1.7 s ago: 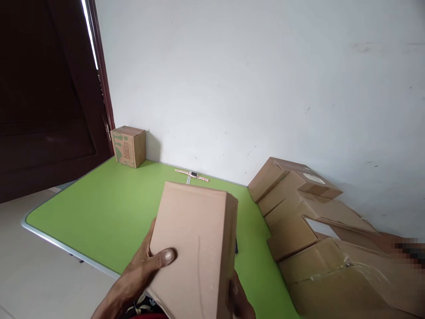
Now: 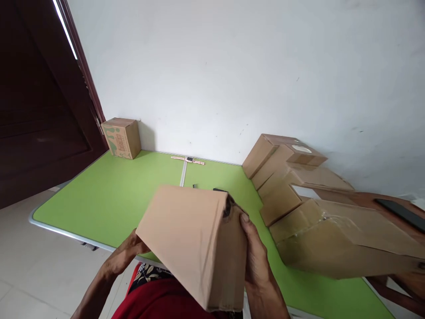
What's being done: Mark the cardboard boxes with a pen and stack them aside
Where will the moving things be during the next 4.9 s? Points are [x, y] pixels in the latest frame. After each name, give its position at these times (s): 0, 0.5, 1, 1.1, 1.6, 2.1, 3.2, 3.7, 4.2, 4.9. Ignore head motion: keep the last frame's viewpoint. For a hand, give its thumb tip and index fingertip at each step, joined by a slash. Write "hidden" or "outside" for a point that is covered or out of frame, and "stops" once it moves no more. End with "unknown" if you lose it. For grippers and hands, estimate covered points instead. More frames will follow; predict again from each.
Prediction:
plain cardboard box with torn corner: [196, 244] [192, 248] [182, 269] [181, 274] [174, 255] [179, 240] [186, 252] [183, 249] [179, 242] [181, 247]
black and clear pen: [195, 187] [195, 187] [195, 187] [195, 187] [195, 187] [196, 193] [226, 232] [248, 179] [201, 192] [200, 197]
black smartphone: [221, 191] [221, 191] [221, 191] [221, 191] [221, 191] [221, 191] [221, 191] [221, 191] [221, 191] [222, 200]
left hand: [151, 242]/[162, 227] [157, 242]/[155, 214] [164, 231]/[170, 206] [172, 238]/[177, 210] [160, 231]/[162, 214] [161, 229]/[157, 203] [177, 240]/[171, 194] [168, 234]/[162, 198] [166, 225]/[159, 197] [165, 228]/[160, 200]
right hand: [240, 211]/[217, 202] [228, 227]/[215, 213] [200, 234]/[199, 219] [192, 238]/[196, 224] [186, 224]/[187, 209] [193, 193]/[197, 196] [196, 228]/[189, 226] [223, 177]/[215, 184] [195, 202]/[199, 201] [213, 208]/[228, 209]

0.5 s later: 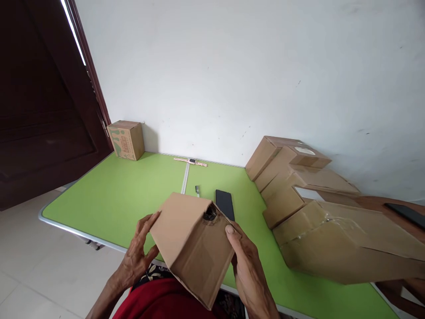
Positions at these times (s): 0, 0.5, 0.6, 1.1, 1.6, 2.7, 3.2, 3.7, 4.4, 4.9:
plain cardboard box with torn corner: [193, 246] [182, 264] [182, 268] [175, 251] [180, 237] [187, 249] [184, 247] [180, 239] [182, 244] [183, 246]
black and clear pen: [197, 191] [197, 191] [197, 191] [197, 191] [198, 195] [226, 229] [248, 179] [203, 194] [202, 199] [202, 199]
black smartphone: [224, 204] [224, 204] [224, 204] [224, 204] [224, 204] [224, 204] [224, 204] [224, 204] [224, 200] [245, 208]
left hand: [159, 240]/[157, 213] [166, 227]/[172, 204] [173, 234]/[178, 208] [162, 228]/[164, 212] [162, 226]/[159, 202] [178, 238]/[173, 194] [170, 232]/[164, 198] [168, 223]/[162, 197] stops
right hand: [228, 226]/[216, 213] [201, 231]/[199, 218] [192, 234]/[196, 222] [187, 221]/[188, 208] [195, 194]/[198, 198] [196, 225]/[190, 222] [224, 178]/[216, 184] [197, 204]/[201, 202] [214, 210]/[230, 211] [246, 217]/[237, 210]

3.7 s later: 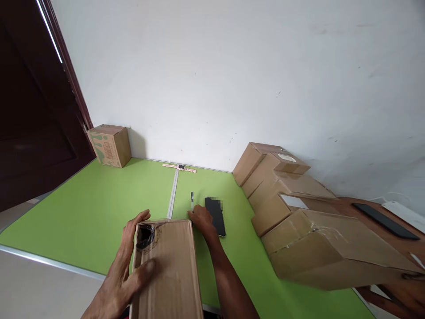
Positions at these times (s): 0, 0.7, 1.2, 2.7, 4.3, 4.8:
plain cardboard box with torn corner: [166, 269] [168, 278] [169, 281] [162, 299] hidden hidden
black smartphone: [215, 215] [213, 212] [237, 231] [227, 260] [218, 211] [218, 211]
left hand: [152, 250]/[146, 215] [151, 254]/[147, 217] [152, 253]/[148, 217] [151, 273]/[148, 222] unknown
right hand: [186, 214]/[191, 212] [204, 220]/[219, 220] [237, 233]/[227, 223] [257, 240]/[218, 234] unknown

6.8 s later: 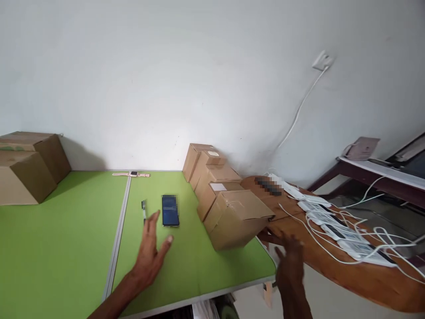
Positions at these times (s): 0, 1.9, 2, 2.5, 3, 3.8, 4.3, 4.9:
plain cardboard box with torn corner: [238, 219] [144, 247] [140, 238] [105, 243] outside outside outside outside
left hand: [167, 232]/[156, 211] [112, 245]/[116, 216] [102, 236]/[110, 215] [79, 234]/[96, 235] [54, 312]/[89, 265] [89, 278]/[90, 268] [110, 267]/[110, 269] [114, 279]/[110, 257]
right hand: [296, 234]/[277, 223] [189, 226]/[157, 233] [185, 225]/[157, 227] [149, 220]/[149, 208] [107, 285]/[132, 228] [112, 272]/[126, 243] [122, 264]/[125, 244] [141, 223]/[147, 225]

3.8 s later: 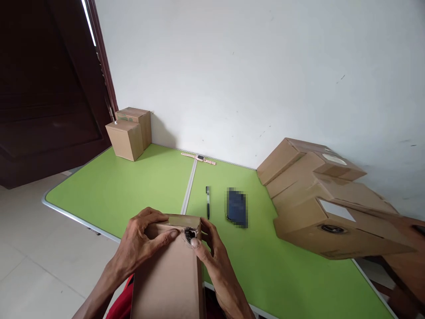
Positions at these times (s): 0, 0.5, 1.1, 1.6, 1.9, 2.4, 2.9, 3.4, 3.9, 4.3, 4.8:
plain cardboard box with torn corner: [169, 269] [183, 269] [175, 265] [173, 269] [174, 270] [173, 271] [171, 269] [170, 263] [170, 262] [170, 252] [162, 271]
black and clear pen: [208, 202] [208, 202] [209, 200] [257, 228] [241, 254] [236, 251] [221, 215] [216, 209] stops
black smartphone: [237, 207] [237, 207] [237, 207] [237, 207] [237, 207] [237, 207] [237, 207] [237, 207] [235, 201] [238, 204] [212, 262]
left hand: [175, 229]/[172, 222] [188, 230]/[185, 230] [189, 241]/[184, 221] [185, 246]/[181, 224] [187, 248]/[183, 223] [187, 251]/[180, 224] [181, 247]/[175, 226] [180, 245]/[174, 225] [179, 242]/[174, 223] [176, 239]/[173, 223] [177, 238]/[174, 229]
right hand: [194, 236]/[197, 217] [199, 233]/[197, 217] [207, 205]/[210, 209] [225, 216]/[220, 218] [205, 232]/[202, 230] [204, 234]/[199, 233] [216, 215]/[215, 225] [216, 213]/[221, 219] [224, 209]/[246, 210] [233, 208]/[235, 208] [245, 258]/[194, 252]

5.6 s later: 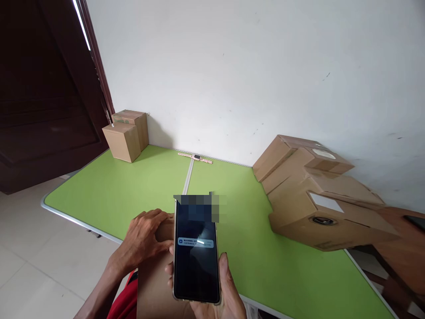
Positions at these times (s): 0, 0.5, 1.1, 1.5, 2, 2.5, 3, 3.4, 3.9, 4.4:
plain cardboard box with torn corner: [159, 275] [168, 266] [167, 259] [166, 257] [169, 252] [106, 217] [109, 170] [110, 155] [118, 155] [125, 155]
black smartphone: [197, 248] [242, 229] [240, 208] [238, 210] [238, 205] stops
left hand: [172, 235]/[169, 231] [177, 242]/[172, 223] [175, 240]/[170, 220] [162, 228]/[161, 221] [133, 261]/[136, 233] unknown
right hand: [223, 252]/[188, 244] [260, 233]/[230, 225] [249, 204]/[244, 208] [243, 210]/[242, 216] [210, 269]/[195, 245] [141, 201]/[129, 210] [120, 169]/[124, 168] [124, 160]/[128, 162] unknown

